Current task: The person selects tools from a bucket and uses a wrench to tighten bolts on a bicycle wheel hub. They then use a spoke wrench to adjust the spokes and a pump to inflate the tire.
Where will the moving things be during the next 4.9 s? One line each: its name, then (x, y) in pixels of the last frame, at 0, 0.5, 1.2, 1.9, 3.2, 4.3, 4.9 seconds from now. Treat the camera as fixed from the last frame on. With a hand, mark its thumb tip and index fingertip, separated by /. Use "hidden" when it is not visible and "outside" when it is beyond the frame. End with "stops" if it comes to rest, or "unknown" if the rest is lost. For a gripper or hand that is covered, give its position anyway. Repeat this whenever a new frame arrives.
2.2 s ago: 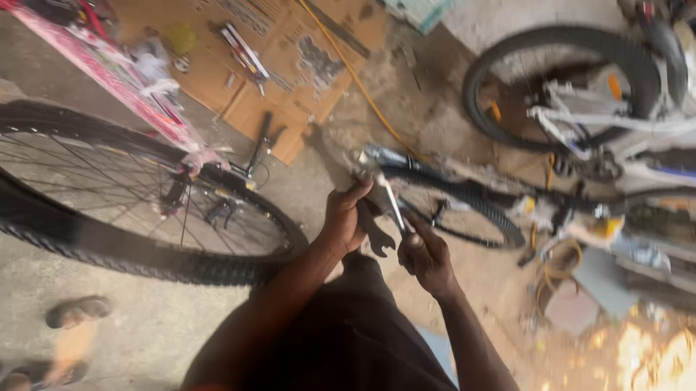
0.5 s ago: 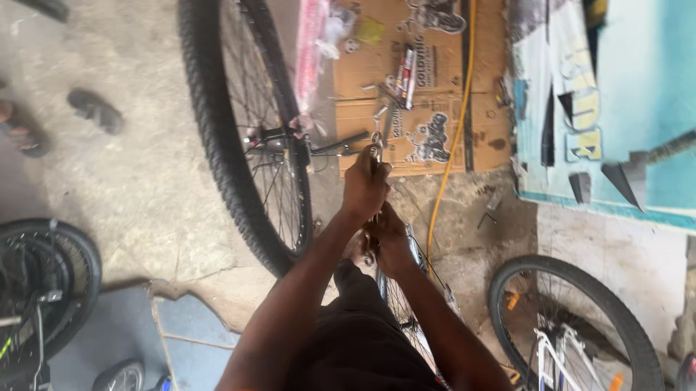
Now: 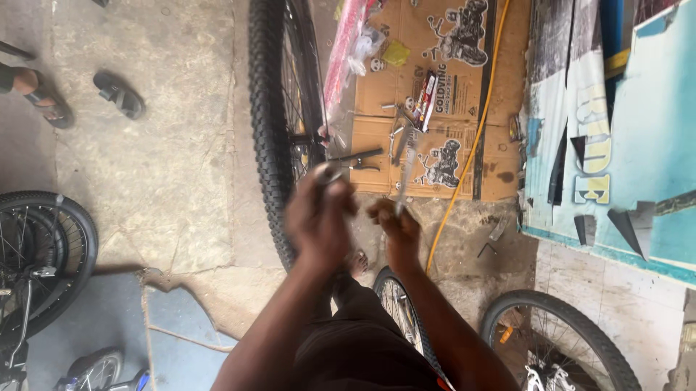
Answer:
silver offset ring spanner: (402, 190) (380, 166) (349, 161) (345, 137) (337, 124) (345, 168) (348, 153)
silver offset ring spanner: (329, 179) (260, 216) hidden hidden (269, 105) (271, 97) (250, 196)
left hand: (332, 181)/(335, 170) (263, 138)/(275, 132) (270, 154)/(275, 159) (273, 149)/(271, 156) (275, 122)/(263, 106) (283, 130)/(285, 118) (273, 149)/(279, 146)
right hand: (384, 212)/(376, 206) (370, 183)/(368, 180) (349, 173)/(344, 174) (336, 149)/(333, 153) (327, 118)/(330, 143) (339, 173)/(347, 149) (343, 134)/(341, 137)

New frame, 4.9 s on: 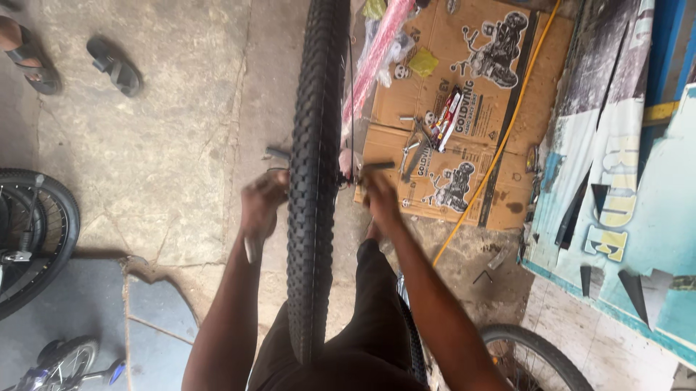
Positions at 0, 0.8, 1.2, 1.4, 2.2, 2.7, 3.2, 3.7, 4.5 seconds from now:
silver offset ring spanner: (364, 187) (364, 215) (364, 193) (368, 208) (367, 136) (387, 177) (361, 227) (360, 200) (370, 138)
silver offset ring spanner: (252, 228) (279, 112) hidden hidden hidden hidden hidden hidden hidden
left hand: (284, 178)/(291, 174) (275, 139)/(296, 156) (273, 174)/(294, 189) (284, 146)/(299, 156) (269, 180)/(296, 196) (270, 154)/(287, 162) (275, 174)/(297, 183) (295, 145)/(305, 145) (285, 210)/(289, 213)
right hand: (362, 168)/(358, 167) (369, 198)/(367, 180) (364, 178)/(363, 166) (375, 185)/(371, 168) (375, 136)/(372, 119) (386, 175)/(384, 150) (365, 216)/(364, 197) (360, 188)/(365, 172) (367, 164)/(371, 150)

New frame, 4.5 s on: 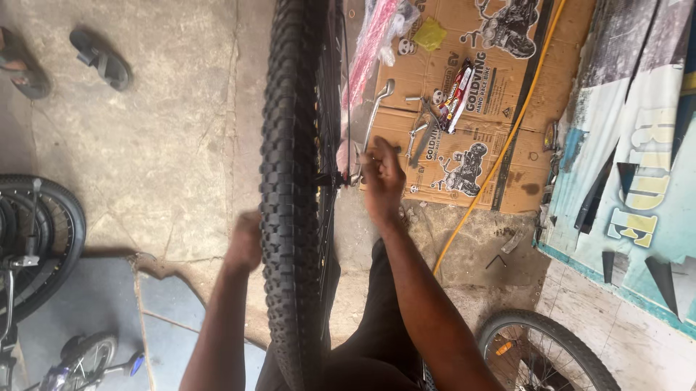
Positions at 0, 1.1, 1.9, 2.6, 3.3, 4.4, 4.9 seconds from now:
silver offset ring spanner: (371, 128) (367, 167) (372, 209) (367, 134) (366, 141) hidden hidden
silver offset ring spanner: hidden hidden hidden (268, 218) hidden (280, 224) (273, 250)
left hand: (282, 212)/(287, 214) (292, 167)/(301, 165) (300, 179)/(304, 170) (299, 183)/(302, 171) (290, 155)/(305, 151) (259, 277)/(263, 277) (258, 262)/(252, 248)
right hand: (369, 157)/(373, 140) (360, 163)/(357, 156) (370, 208)/(361, 195) (358, 124)/(367, 121) (359, 164)/(355, 118) (294, 214)/(304, 208) (270, 247)/(275, 248)

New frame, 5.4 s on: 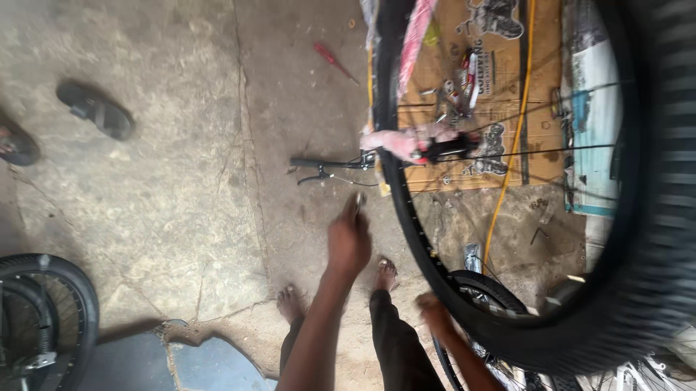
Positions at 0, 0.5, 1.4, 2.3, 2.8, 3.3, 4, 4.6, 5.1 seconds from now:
silver offset ring spanner: hidden hidden hidden (443, 109) (446, 111) (445, 111) (444, 112) (453, 98) (433, 153)
silver offset ring spanner: (358, 212) (391, 223) (398, 179) (362, 203) (363, 121) (396, 196) (367, 183) (362, 145) (339, 123)
left hand: (361, 214)/(357, 191) (395, 169)/(395, 148) (401, 178)/(393, 152) (371, 150)/(396, 170) (377, 107)/(375, 108) (379, 194)/(402, 215) (361, 167)/(372, 186) (376, 128)/(359, 130) (342, 143)/(361, 138)
right hand: (413, 283)/(406, 283) (487, 116)/(471, 116) (458, 99)/(450, 95) (439, 110)/(439, 95) (441, 103)/(439, 88) (439, 90)/(432, 101) (434, 111)/(438, 92) (445, 90)/(443, 74) (437, 131)/(427, 132)

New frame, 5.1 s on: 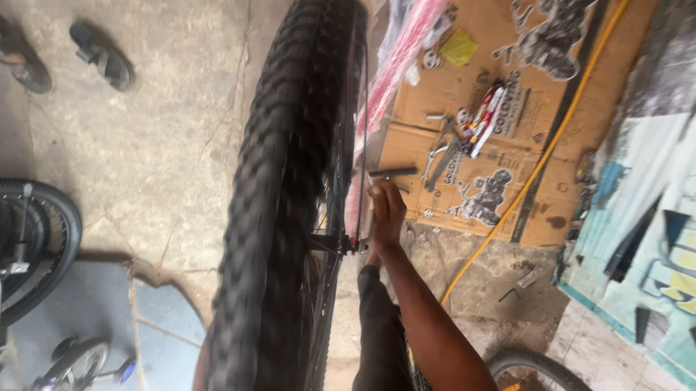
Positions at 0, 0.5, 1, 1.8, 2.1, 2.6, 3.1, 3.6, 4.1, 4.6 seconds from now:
silver offset ring spanner: (369, 212) (369, 317) (368, 314) (387, 177) (383, 170) (385, 172) (389, 170) (389, 169) hidden hidden
silver offset ring spanner: (271, 159) (253, 128) (216, 205) hidden hidden hidden (292, 250) (293, 238) (302, 244) (309, 244)
left hand: (280, 174)/(304, 172) (251, 172)/(281, 171) (197, 259)/(245, 250) (284, 242)/(278, 227) (270, 303)/(247, 278) (284, 245)/(287, 244) (288, 262)/(293, 253) (299, 238)/(299, 230) (310, 247)/(308, 220) (308, 269)/(310, 257)
right hand: (380, 190)/(372, 187) (363, 359)/(373, 328) (355, 381)/(365, 365) (408, 103)/(396, 102) (402, 96)/(391, 94) (387, 101)/(395, 92) (389, 95)/(392, 96) (384, 113)/(421, 92) (390, 156)/(421, 146) (399, 157)/(424, 149)

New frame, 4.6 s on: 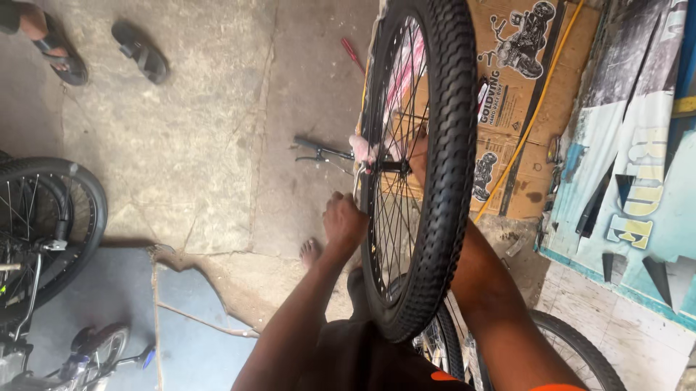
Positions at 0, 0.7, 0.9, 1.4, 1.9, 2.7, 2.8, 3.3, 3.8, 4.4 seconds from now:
pink bicycle's wheel with knobby black tire: (418, 168) (418, 168) (418, 168) (418, 168) (418, 168) (379, 172) (379, 171) (378, 172) (372, 168) (370, 159)
left hand: (355, 213)/(354, 205) (356, 189)/(353, 176) (358, 197)/(349, 178) (355, 205)/(356, 196) (350, 209)/(351, 205) (346, 188)/(347, 195) (342, 187)/(345, 200) (346, 187)/(353, 195) (349, 188)/(347, 195) (340, 184)/(345, 190)
right hand: (426, 121)/(441, 118) (405, 114)/(420, 107) (416, 113)/(432, 106) (421, 120)/(435, 113) unknown

